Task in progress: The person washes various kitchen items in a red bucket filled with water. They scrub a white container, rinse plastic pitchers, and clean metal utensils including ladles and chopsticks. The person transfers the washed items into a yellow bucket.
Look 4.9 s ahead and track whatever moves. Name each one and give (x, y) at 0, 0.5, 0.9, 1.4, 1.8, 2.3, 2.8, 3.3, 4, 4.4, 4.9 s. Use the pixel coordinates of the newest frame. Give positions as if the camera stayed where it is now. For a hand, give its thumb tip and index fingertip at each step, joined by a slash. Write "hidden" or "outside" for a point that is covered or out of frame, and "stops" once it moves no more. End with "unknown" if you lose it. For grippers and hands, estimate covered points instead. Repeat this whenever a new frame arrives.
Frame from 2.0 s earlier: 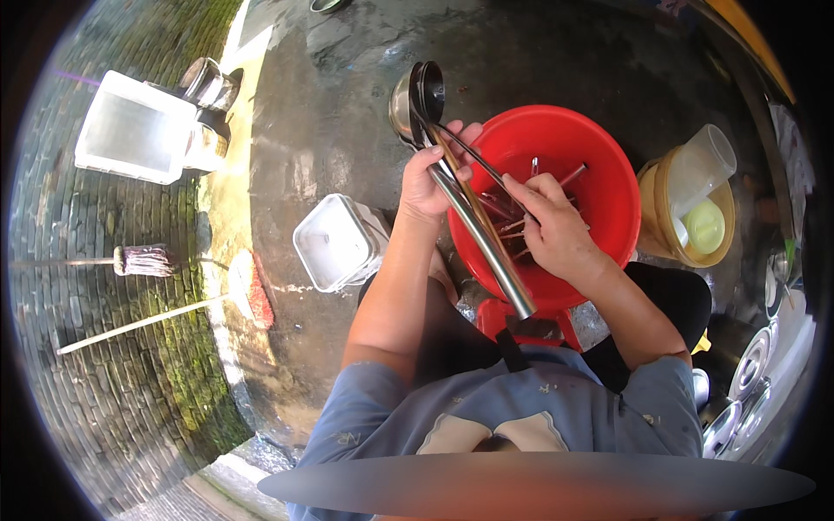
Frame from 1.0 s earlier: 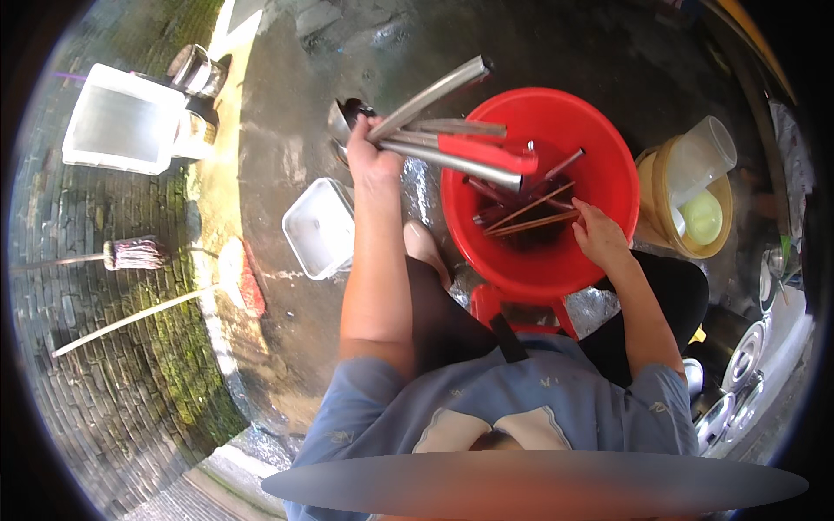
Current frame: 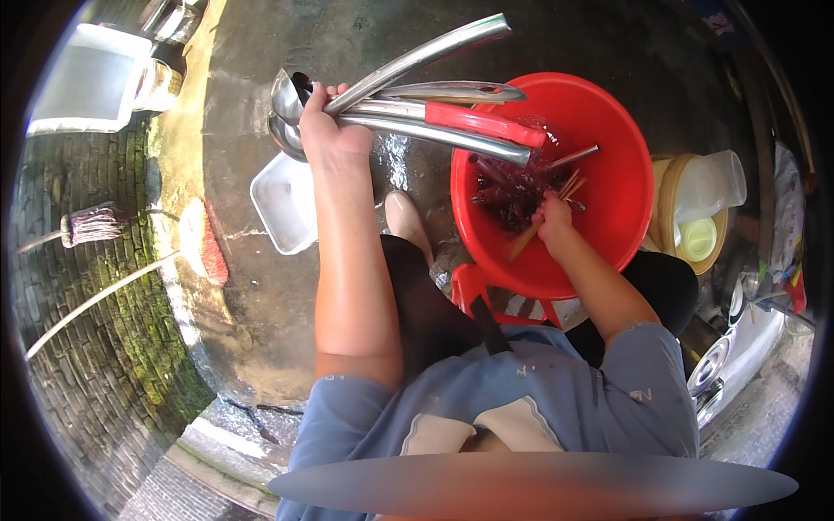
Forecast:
bunch of steel ladles and red-handled tongs: (388, 108) (400, 107) (400, 106) (404, 104) (402, 104) (401, 102) (403, 102) (402, 103) (417, 93) (407, 102) (405, 105)
bunch of wooden chopsticks: (547, 214) (535, 239) (572, 232) (585, 184) (557, 184) (555, 187) (546, 177) (548, 189) (537, 191) (513, 190) (573, 223)
left hand: (315, 87)/(323, 90) (326, 77)/(333, 83) (332, 76)/(339, 81) stops
right hand: (544, 190)/(544, 194) (511, 213)/(510, 213) (553, 213)/(538, 208) (585, 153)/(574, 153) (567, 150)/(554, 150) (565, 159)/(559, 157) (533, 184)/(522, 166) (577, 160)/(566, 155) (537, 162)/(542, 167) (556, 160)/(551, 155) (518, 237)/(519, 231)

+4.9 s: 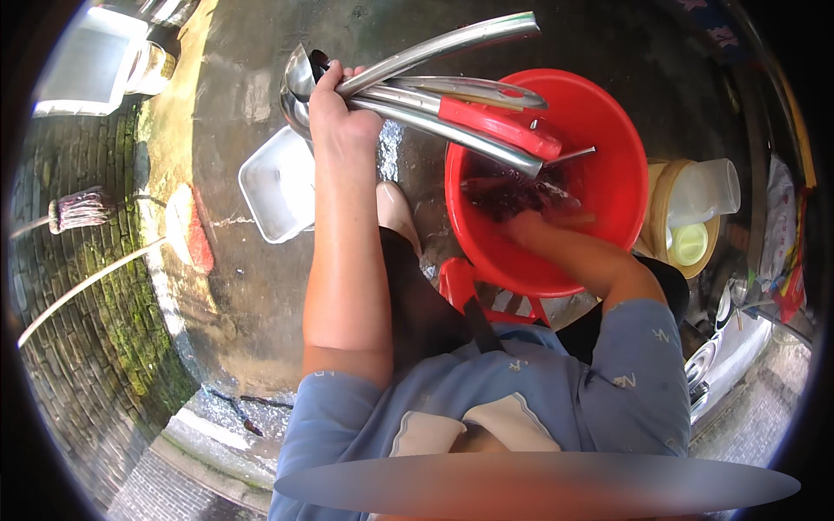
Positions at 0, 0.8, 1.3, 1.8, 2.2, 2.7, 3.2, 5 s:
bunch of wooden chopsticks: (563, 221) (593, 160) (630, 195) (596, 218) (537, 202) (541, 223) (545, 242) (556, 214)
bunch of dark metal ladles: (519, 185) (519, 191) (550, 202) (530, 216) (511, 215) (515, 214) (509, 216) (534, 212)
left hand: (333, 65)/(340, 73) (346, 59)/(354, 64) (348, 59)/(354, 64) (344, 59)/(351, 66) (345, 59)/(350, 67) (341, 62)/(345, 72) (342, 55)/(348, 63) (348, 58)/(354, 65)
right hand: (507, 234)/(508, 228) (526, 172)/(526, 168) (587, 202)/(590, 198) (526, 217)/(535, 221) (525, 206)/(534, 212) (520, 179)/(517, 184) (538, 175)/(536, 183) (514, 183)/(512, 185)

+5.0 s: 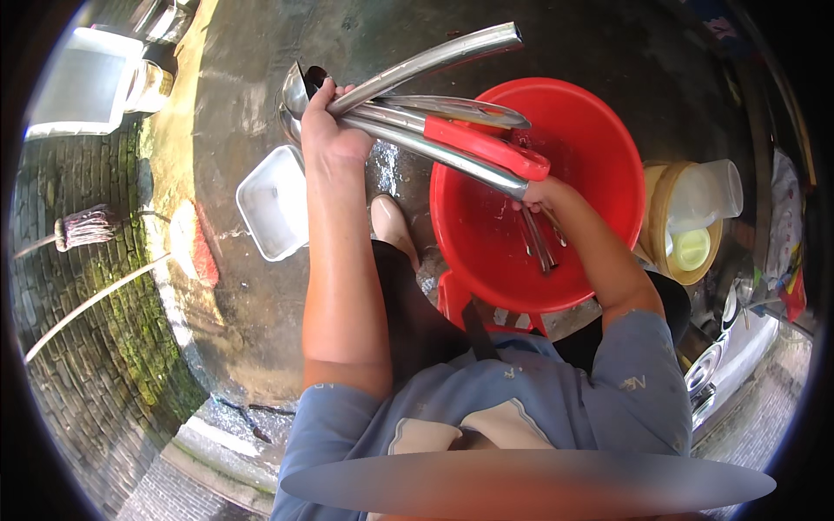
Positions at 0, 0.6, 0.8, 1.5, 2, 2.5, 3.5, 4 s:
bunch of steel ladles and red-handled tongs: (394, 116) (388, 120) (388, 119) (394, 126) (398, 121) (405, 115) (514, 139) (530, 146)
bunch of wooden chopsticks: (553, 224) (552, 229) hidden hidden hidden hidden (612, 118) hidden
bunch of dark metal ladles: (532, 221) (530, 224) (529, 227) (518, 226) (520, 225) (512, 216) (599, 157) (612, 146)
left hand: (329, 80)/(335, 88) (325, 85)/(330, 92) (328, 82)/(333, 89) (326, 84)/(333, 93) (327, 81)/(332, 91) (403, 76)/(401, 83) (534, 132)/(527, 113) (544, 161)/(546, 149)
right hand: (510, 194)/(508, 196) (516, 175)/(513, 172) (511, 166)/(517, 152) (496, 159)/(503, 161) (496, 191)/(508, 176) (498, 190)/(503, 181) (583, 137)/(595, 125) (600, 131)/(602, 132)

